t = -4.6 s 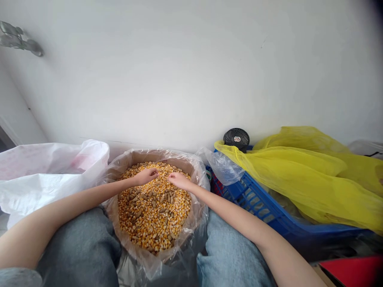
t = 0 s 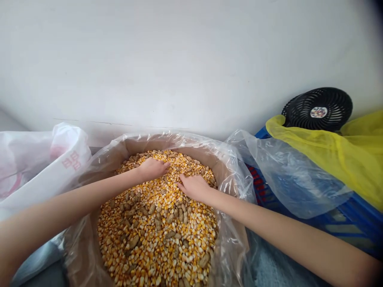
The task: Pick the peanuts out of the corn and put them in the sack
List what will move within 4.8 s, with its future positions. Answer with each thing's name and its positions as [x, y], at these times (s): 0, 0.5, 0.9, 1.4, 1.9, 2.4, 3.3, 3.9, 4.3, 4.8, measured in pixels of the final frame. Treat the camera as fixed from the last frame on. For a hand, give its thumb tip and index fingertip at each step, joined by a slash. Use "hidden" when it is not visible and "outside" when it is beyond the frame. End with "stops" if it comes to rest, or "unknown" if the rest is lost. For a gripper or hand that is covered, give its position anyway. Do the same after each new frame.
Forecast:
handful of peanuts in shells: [200, 206] [192, 190] [197, 190] [193, 191] [198, 189] [204, 187] [206, 187] [191, 197] stops
handful of peanuts in shells: hidden hidden [144, 190] [143, 194] [142, 198] [141, 203] [139, 185] hidden hidden hidden
left hand: [170, 170]/[165, 168] [165, 188]/[154, 198] [153, 180]/[155, 182] [156, 191]/[153, 190] [157, 217]/[148, 208] [156, 200]/[154, 205] [148, 169]/[145, 181] [163, 198]/[170, 196] [165, 217]/[171, 212] [164, 213]/[168, 208]
right hand: [176, 184]/[182, 181] [183, 174]/[185, 184] [189, 175]/[194, 184] [190, 193]/[187, 188] [192, 196]/[192, 196] [196, 177]/[197, 182] [197, 173]/[201, 184] [185, 204]/[180, 202] [190, 212]/[179, 208] [188, 213]/[182, 206]

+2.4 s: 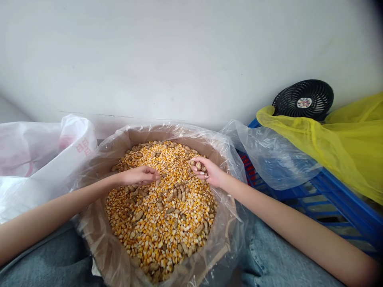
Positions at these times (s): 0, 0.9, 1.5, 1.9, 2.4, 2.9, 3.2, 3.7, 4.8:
handful of peanuts in shells: [199, 168] [201, 168] [188, 177] [187, 177] [187, 177] [186, 177] [197, 168] [198, 166] [182, 181]
handful of peanuts in shells: [145, 181] [143, 166] hidden hidden hidden [149, 175] [148, 172] [148, 178] hidden
left hand: [158, 179]/[156, 183] [150, 153]/[148, 164] [164, 177]/[170, 176] [166, 193]/[171, 190] [165, 190]/[168, 188] [159, 167]/[156, 174] [154, 163]/[155, 167] [159, 163]/[153, 174] [169, 200]/[172, 194]
right hand: [193, 160]/[194, 164] [193, 156]/[197, 165] [183, 182]/[179, 181] [187, 191]/[178, 188] [185, 191]/[180, 187] [181, 181]/[180, 179] [190, 160]/[191, 164] [195, 158]/[196, 163] [181, 186]/[179, 181]

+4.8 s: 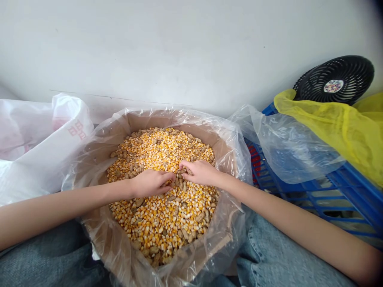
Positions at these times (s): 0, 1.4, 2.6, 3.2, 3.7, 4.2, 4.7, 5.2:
handful of peanuts in shells: [184, 170] [202, 155] [191, 173] hidden hidden [199, 163] [197, 161] [195, 162]
handful of peanuts in shells: hidden [155, 171] [159, 173] hidden hidden [145, 158] stops
left hand: [170, 188]/[173, 183] [165, 160]/[163, 170] [167, 183]/[169, 179] [158, 189]/[163, 186] [165, 164]/[163, 170] [154, 146]/[154, 152] [154, 150]/[156, 152] [156, 148]/[159, 152]
right hand: [183, 175]/[181, 169] [199, 147]/[198, 152] [181, 168]/[182, 173] [181, 184]/[173, 182] [182, 184]/[177, 182] [189, 150]/[185, 157] [191, 151]/[187, 154] [187, 151]/[189, 159]

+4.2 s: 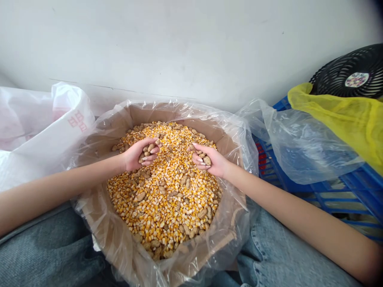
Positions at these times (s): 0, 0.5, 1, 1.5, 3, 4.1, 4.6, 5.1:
handful of peanuts in shells: [203, 159] [201, 156] [199, 158] [192, 169] hidden [196, 167] [196, 172] [194, 171]
handful of peanuts in shells: [148, 152] [149, 153] [149, 154] hidden hidden [111, 109] hidden hidden
left hand: [157, 140]/[157, 147] [157, 144]/[159, 146] [159, 142]/[162, 147] [169, 171]/[172, 172] [164, 192]/[164, 191] [115, 94]/[120, 104] unknown
right hand: [193, 145]/[190, 153] [195, 146]/[191, 149] [192, 146]/[194, 155] [187, 164]/[181, 167] [187, 184]/[185, 179] [186, 159]/[189, 166] [185, 163]/[187, 169] [183, 163]/[186, 170]

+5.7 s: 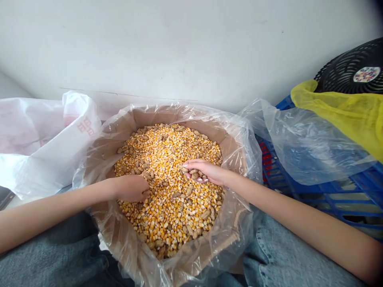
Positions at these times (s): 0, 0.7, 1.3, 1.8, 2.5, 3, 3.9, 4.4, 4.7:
handful of peanuts in shells: hidden [143, 167] hidden hidden [144, 171] [149, 171] [148, 173] [152, 180] [155, 184]
left hand: [148, 195]/[142, 198] [154, 158]/[151, 166] [152, 179]/[152, 172] [153, 175]/[149, 178] [155, 168]/[158, 168] [157, 178]/[156, 178] [160, 163]/[158, 170] [167, 188]/[168, 184] [167, 178]/[163, 186]
right hand: [184, 166]/[186, 173] [189, 162]/[188, 165] [189, 161]/[187, 162] [189, 162]/[186, 162] [186, 164]/[184, 163] [185, 165]/[184, 165] stops

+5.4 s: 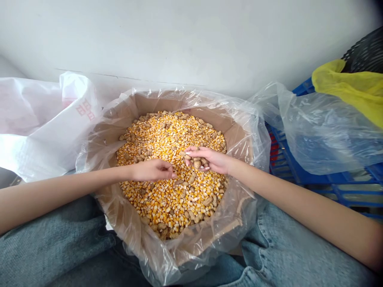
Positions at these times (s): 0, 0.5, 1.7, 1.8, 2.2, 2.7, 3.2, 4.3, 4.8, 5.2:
handful of peanuts in shells: hidden hidden [156, 153] [156, 151] [154, 146] [151, 139] hidden [143, 141] [141, 137] [141, 149]
left hand: [175, 175]/[168, 178] [178, 185]/[179, 182] [171, 143]/[167, 150] [174, 146]/[172, 145] [174, 152]/[171, 150] [158, 132]/[159, 137] [156, 154]/[150, 156] [151, 136]/[150, 141] [146, 126]/[151, 133] [150, 143]/[153, 144]

